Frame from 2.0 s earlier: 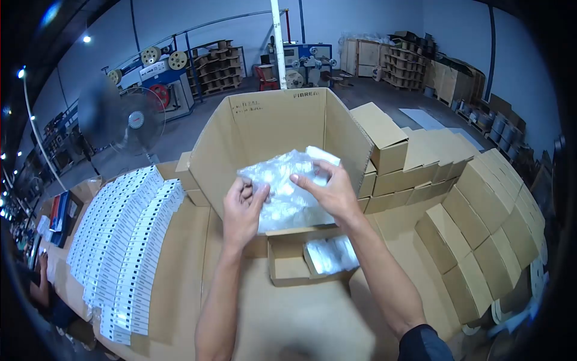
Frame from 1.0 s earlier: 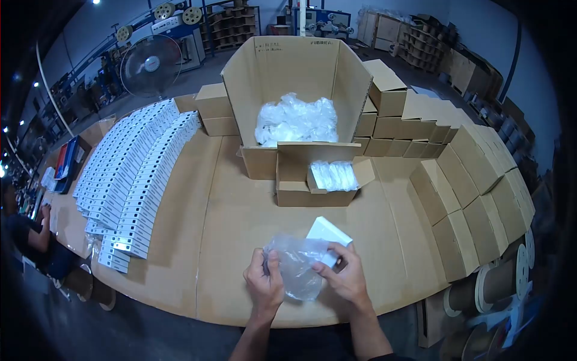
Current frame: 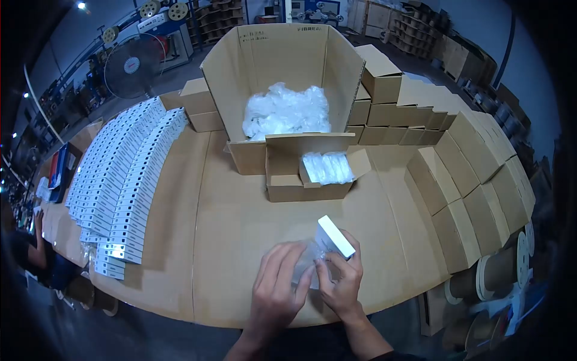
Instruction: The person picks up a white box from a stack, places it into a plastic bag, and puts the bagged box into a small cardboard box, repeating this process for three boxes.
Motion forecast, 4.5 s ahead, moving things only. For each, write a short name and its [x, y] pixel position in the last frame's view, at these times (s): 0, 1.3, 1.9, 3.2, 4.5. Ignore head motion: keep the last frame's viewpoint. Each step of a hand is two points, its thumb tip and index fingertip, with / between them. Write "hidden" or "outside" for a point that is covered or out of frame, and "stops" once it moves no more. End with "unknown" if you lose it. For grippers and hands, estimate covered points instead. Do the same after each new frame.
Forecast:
small white box: [333, 240] [329, 249] [339, 236] [286, 258] [292, 259]
clear plastic bag: [308, 264] [301, 264] [294, 274] [293, 285] [290, 261]
left hand: [307, 266]/[305, 255] [281, 265]/[277, 256] [304, 282]/[282, 268] [262, 262]/[262, 263] [281, 259]/[285, 254]
right hand: [318, 260]/[322, 256] [322, 262]/[320, 270] [350, 244]/[355, 226] [304, 237]/[304, 228] [299, 261]/[298, 251]

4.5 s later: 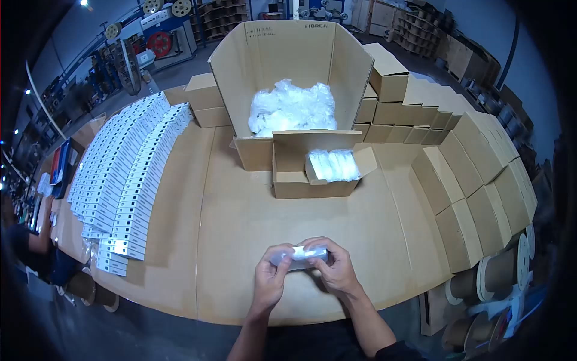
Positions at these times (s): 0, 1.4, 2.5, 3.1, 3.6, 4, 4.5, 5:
small white box: [298, 256] [291, 250] [309, 165] hidden hidden hidden hidden [291, 115]
clear plastic bag: [297, 258] [289, 251] [311, 162] hidden hidden hidden hidden hidden
small white box: [127, 254] [127, 254] [127, 254] [127, 254] [125, 253] [131, 262] [158, 243] [296, 121]
left hand: [287, 256]/[291, 251] [285, 256]/[285, 236] [277, 216]/[274, 181] [167, 273]/[151, 257] [126, 268]/[116, 253] [127, 275]/[123, 264] [155, 264]/[148, 258] [245, 130]/[243, 125]
right hand: [306, 259]/[304, 248] [312, 255]/[306, 247] [310, 175]/[313, 173] [218, 215]/[204, 194] [136, 250]/[119, 243] [138, 250]/[121, 243] [159, 246]/[154, 226] [296, 131]/[285, 131]

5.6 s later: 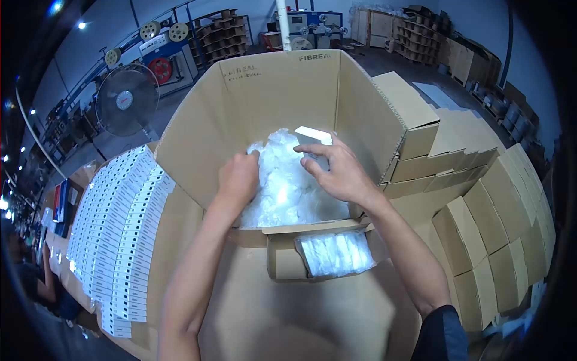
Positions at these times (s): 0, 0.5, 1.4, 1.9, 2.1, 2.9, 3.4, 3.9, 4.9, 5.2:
small white box: [314, 146] [326, 154] [320, 186] [338, 314] [334, 329] [338, 333] [340, 332] [300, 352] [287, 334] [288, 340]
clear plastic bag: [266, 162] [285, 162] [271, 220] [298, 351] outside [306, 354] [296, 359] outside outside outside
left hand: [255, 164]/[253, 162] [261, 149]/[257, 152] [199, 197]/[196, 185] [224, 342]/[236, 339] outside/[283, 360] outside/[296, 355] outside/[294, 355] outside/[304, 359] [266, 352]/[280, 341] [258, 351]/[274, 337]
right hand: [302, 164]/[299, 150] [290, 172]/[301, 162] [299, 228]/[300, 218] [328, 349]/[327, 343] outside/[323, 357] [325, 356]/[324, 355] [336, 357]/[329, 350] outside outside/[311, 350] outside/[313, 359]

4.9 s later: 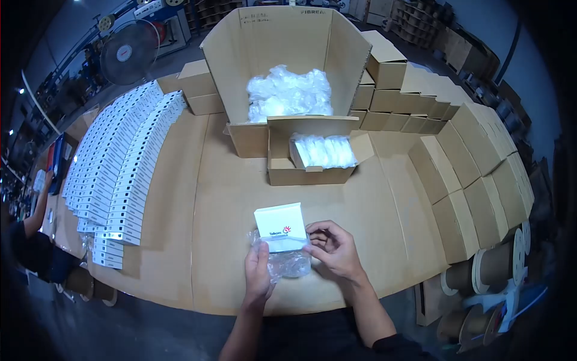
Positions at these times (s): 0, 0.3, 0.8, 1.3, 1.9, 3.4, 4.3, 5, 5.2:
small white box: [281, 228] [282, 235] [283, 239] [289, 239] [284, 241] [293, 140] [297, 154] stops
clear plastic bag: [284, 259] [284, 256] [278, 240] [285, 236] [282, 240] [293, 139] [298, 152] stops
left hand: [263, 243]/[275, 234] [254, 244]/[269, 232] [249, 234]/[261, 217] [274, 239]/[274, 223] [258, 230]/[272, 226] [272, 201]/[270, 169] [264, 213]/[259, 175] [125, 255]/[111, 239] [123, 253]/[113, 239]
right hand: [304, 251]/[307, 232] [309, 244]/[309, 238] [307, 241]/[306, 232] [296, 244]/[294, 228] [293, 258]/[286, 245] [304, 153]/[309, 148] [295, 169]/[300, 153] [142, 239]/[124, 227] [137, 234]/[119, 226]

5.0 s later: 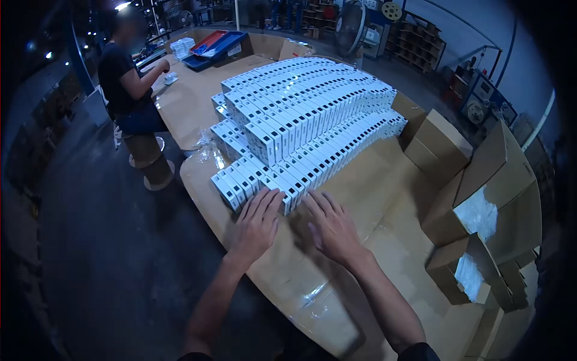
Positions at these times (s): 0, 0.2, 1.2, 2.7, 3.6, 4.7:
small white box: [274, 196] [274, 195] [427, 240] [510, 217] [490, 284] [451, 325]
clear plastic bag: hidden hidden hidden [498, 207] [480, 299] [432, 336]
left hand: [276, 221]/[281, 196] [272, 216]/[280, 196] [420, 265]/[433, 260] [497, 194]/[491, 183] [461, 283]/[470, 269] [431, 325]/[444, 321]
right hand: [314, 227]/[308, 200] [306, 213]/[294, 189] [448, 261]/[444, 234] [513, 219]/[508, 224] [499, 294]/[492, 295] [436, 343]/[449, 328]

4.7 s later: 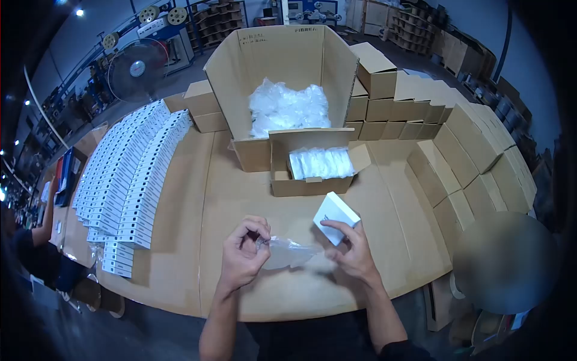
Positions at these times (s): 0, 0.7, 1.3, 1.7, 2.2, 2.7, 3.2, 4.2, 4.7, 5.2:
small white box: [336, 218] [317, 236] [319, 248] [328, 237] [331, 238] [324, 210] [305, 228] [292, 245] stops
clear plastic bag: [290, 254] [302, 261] [296, 257] [292, 237] [293, 246] [301, 257] [299, 260] [290, 246] stops
left hand: [269, 248]/[267, 237] [297, 242]/[293, 235] [279, 232]/[277, 226] [291, 247]/[282, 238] [298, 255]/[290, 246] [304, 268]/[296, 257] [301, 266]/[290, 247] [262, 244]/[275, 231] [264, 241]/[269, 225] [270, 240]/[283, 242]
right hand: [317, 252]/[323, 226] [308, 254]/[312, 251] [314, 263]/[316, 258] [316, 251]/[319, 254] [324, 256]/[321, 251] [331, 219]/[337, 194] [320, 231]/[310, 231] [315, 234]/[313, 230] [301, 247]/[303, 231] [320, 234]/[315, 230]

